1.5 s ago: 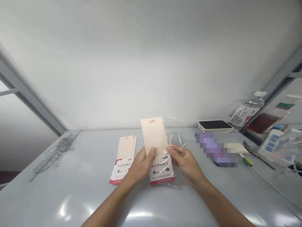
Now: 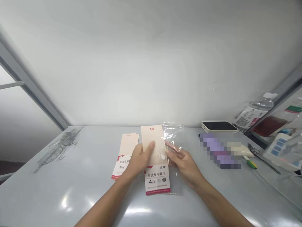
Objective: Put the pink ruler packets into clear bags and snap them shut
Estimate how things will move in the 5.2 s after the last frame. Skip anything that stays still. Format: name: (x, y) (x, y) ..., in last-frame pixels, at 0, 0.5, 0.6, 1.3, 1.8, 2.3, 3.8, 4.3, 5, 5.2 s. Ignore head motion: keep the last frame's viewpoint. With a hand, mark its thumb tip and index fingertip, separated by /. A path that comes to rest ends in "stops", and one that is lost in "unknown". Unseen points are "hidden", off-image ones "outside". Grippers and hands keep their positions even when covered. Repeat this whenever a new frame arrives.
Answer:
pink ruler packet: (155, 158) (155, 163) (154, 163) (155, 168) (155, 170) (154, 173) (165, 155) (166, 157) (170, 159) (169, 160)
clear snap bag: (171, 158) (170, 163) (170, 163) (170, 169) (170, 172) (170, 173) (169, 157) (168, 157) (171, 159) (169, 161)
left hand: (155, 143)/(159, 148) (155, 145)/(157, 151) (155, 145)/(156, 150) (157, 150)/(156, 161) (158, 151)/(155, 161) (156, 146)/(160, 152) (157, 146)/(152, 155) (157, 152)/(154, 161) (163, 150)/(160, 155) (165, 152)/(165, 160)
right hand: (168, 149)/(164, 140) (170, 148)/(168, 140) (170, 147)/(169, 139) (173, 146)/(169, 143) (172, 147)/(169, 142) (168, 150)/(167, 144) (168, 151)/(164, 147) (163, 155)/(163, 150) (167, 155)/(164, 151) (167, 155)/(163, 153)

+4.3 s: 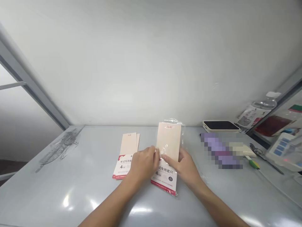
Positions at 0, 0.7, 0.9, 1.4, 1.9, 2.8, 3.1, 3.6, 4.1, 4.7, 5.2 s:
pink ruler packet: (167, 157) (170, 159) (170, 161) (169, 164) (163, 163) stops
clear snap bag: (168, 156) (171, 159) (170, 161) (169, 164) (163, 163) stops
pink ruler packet: (126, 154) (126, 154) (126, 154) (126, 154) (126, 154) (129, 151) (128, 148) (128, 147) (128, 148) (132, 146) (165, 159)
clear snap bag: hidden hidden hidden hidden hidden (189, 159) (188, 159) (191, 158) (193, 157) (195, 156) (184, 156)
left hand: (157, 152)/(154, 160) (164, 150)/(160, 154) (166, 152)/(166, 160) (165, 152)/(164, 162) (157, 155)/(148, 165) (135, 153)/(121, 144) (132, 144)/(122, 139) (132, 144)/(123, 137) (131, 144)/(123, 137) (136, 141)/(131, 140) (165, 153)/(165, 147)
right hand: (164, 154)/(164, 150) (167, 154)/(164, 151) (167, 155)/(164, 153) (169, 155)/(164, 157) (165, 158)/(168, 154) (180, 157)/(192, 158) (180, 156)/(193, 153) (184, 153)/(190, 147) unknown

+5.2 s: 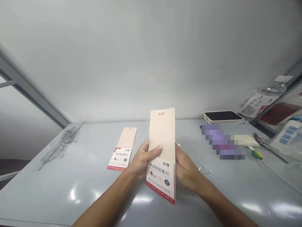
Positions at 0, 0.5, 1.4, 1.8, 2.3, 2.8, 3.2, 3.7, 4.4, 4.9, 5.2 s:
pink ruler packet: (162, 154) (169, 160) (150, 145) (144, 133) (147, 133) (162, 145) (155, 155) (158, 161) (159, 171) (160, 171) (157, 174)
clear snap bag: (183, 149) (170, 150) (168, 146) (170, 147) (170, 146) (174, 145) (168, 150) (169, 155) (173, 167) (171, 170) (167, 172)
left hand: (162, 147)/(164, 141) (169, 159)/(171, 151) (154, 139)/(149, 133) (156, 141)/(143, 130) (156, 142)/(143, 130) (167, 155)/(163, 142) (149, 135)/(154, 134) (154, 141)/(159, 137) (160, 150)/(165, 145) (160, 151)/(162, 152) (157, 141)/(156, 139)
right hand: (166, 153)/(156, 147) (170, 147)/(171, 142) (167, 145)/(170, 138) (165, 145)/(169, 138) (168, 143)/(169, 138) (171, 141)/(175, 136) (163, 151)/(164, 141) (165, 148)/(164, 136) (168, 145)/(162, 142) (166, 145)/(162, 142) (165, 147)/(163, 143)

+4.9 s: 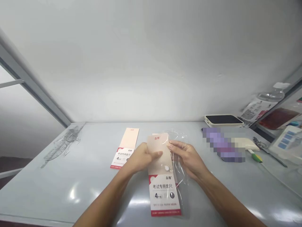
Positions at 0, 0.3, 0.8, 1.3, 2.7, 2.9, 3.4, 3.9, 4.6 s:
pink ruler packet: (162, 172) (159, 174) (162, 172) (169, 153) (170, 154) (169, 154) (161, 159) stops
clear snap bag: (173, 170) (169, 172) (168, 172) (171, 153) (171, 155) (170, 155) (162, 159) stops
left hand: (163, 152)/(164, 153) (160, 142)/(159, 140) (155, 139)/(157, 136) (161, 143)/(155, 150) (167, 148)/(168, 152) (165, 146)/(166, 153) (155, 148)/(148, 158) (142, 148)/(137, 142) (137, 152)/(124, 142)
right hand: (169, 145)/(164, 143) (167, 148)/(165, 144) (163, 152)/(159, 154) (166, 148)/(162, 146) (168, 149)/(164, 149) (169, 146)/(165, 149) (167, 150)/(171, 152) (182, 149)/(185, 143) (182, 153)/(193, 152)

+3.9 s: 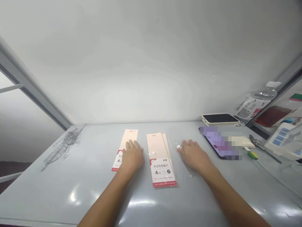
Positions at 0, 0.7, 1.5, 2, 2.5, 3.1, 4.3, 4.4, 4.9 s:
pink ruler packet: (126, 149) (130, 151) (168, 154) (151, 140) (153, 140) (142, 136) (145, 140) (153, 143) (159, 156)
clear snap bag: (187, 158) (191, 159) (170, 151) (169, 148) (173, 149) (169, 154) (169, 153) (170, 152) (167, 155)
left hand: (141, 148)/(136, 143) (136, 152)/(124, 143) (169, 155)/(166, 149) (153, 139)/(150, 137) (154, 140)/(151, 133) (144, 134)/(140, 135) (148, 138)/(144, 134) (154, 141)/(152, 137) (154, 139)/(157, 138)
right hand: (181, 148)/(183, 143) (180, 152)/(191, 151) (173, 152)/(175, 157) (171, 141)/(166, 143) (168, 146)/(164, 142) (164, 150)/(163, 149) (164, 149)/(160, 144) (165, 147)/(161, 144) (165, 151)/(162, 150)

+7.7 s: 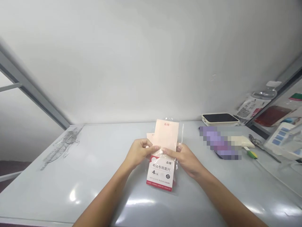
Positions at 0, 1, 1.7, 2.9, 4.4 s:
pink ruler packet: (163, 154) (165, 146) (164, 150) (163, 152) (165, 153)
clear snap bag: (167, 154) (165, 146) (164, 151) stops
left hand: (159, 147)/(152, 151) (156, 142)/(150, 146) (158, 142)/(158, 148) (160, 147)/(160, 151) (160, 147)/(161, 154)
right hand: (165, 149)/(160, 146) (165, 147)/(162, 147) (164, 152)/(161, 148) (164, 155)/(159, 152) (164, 153)/(161, 153)

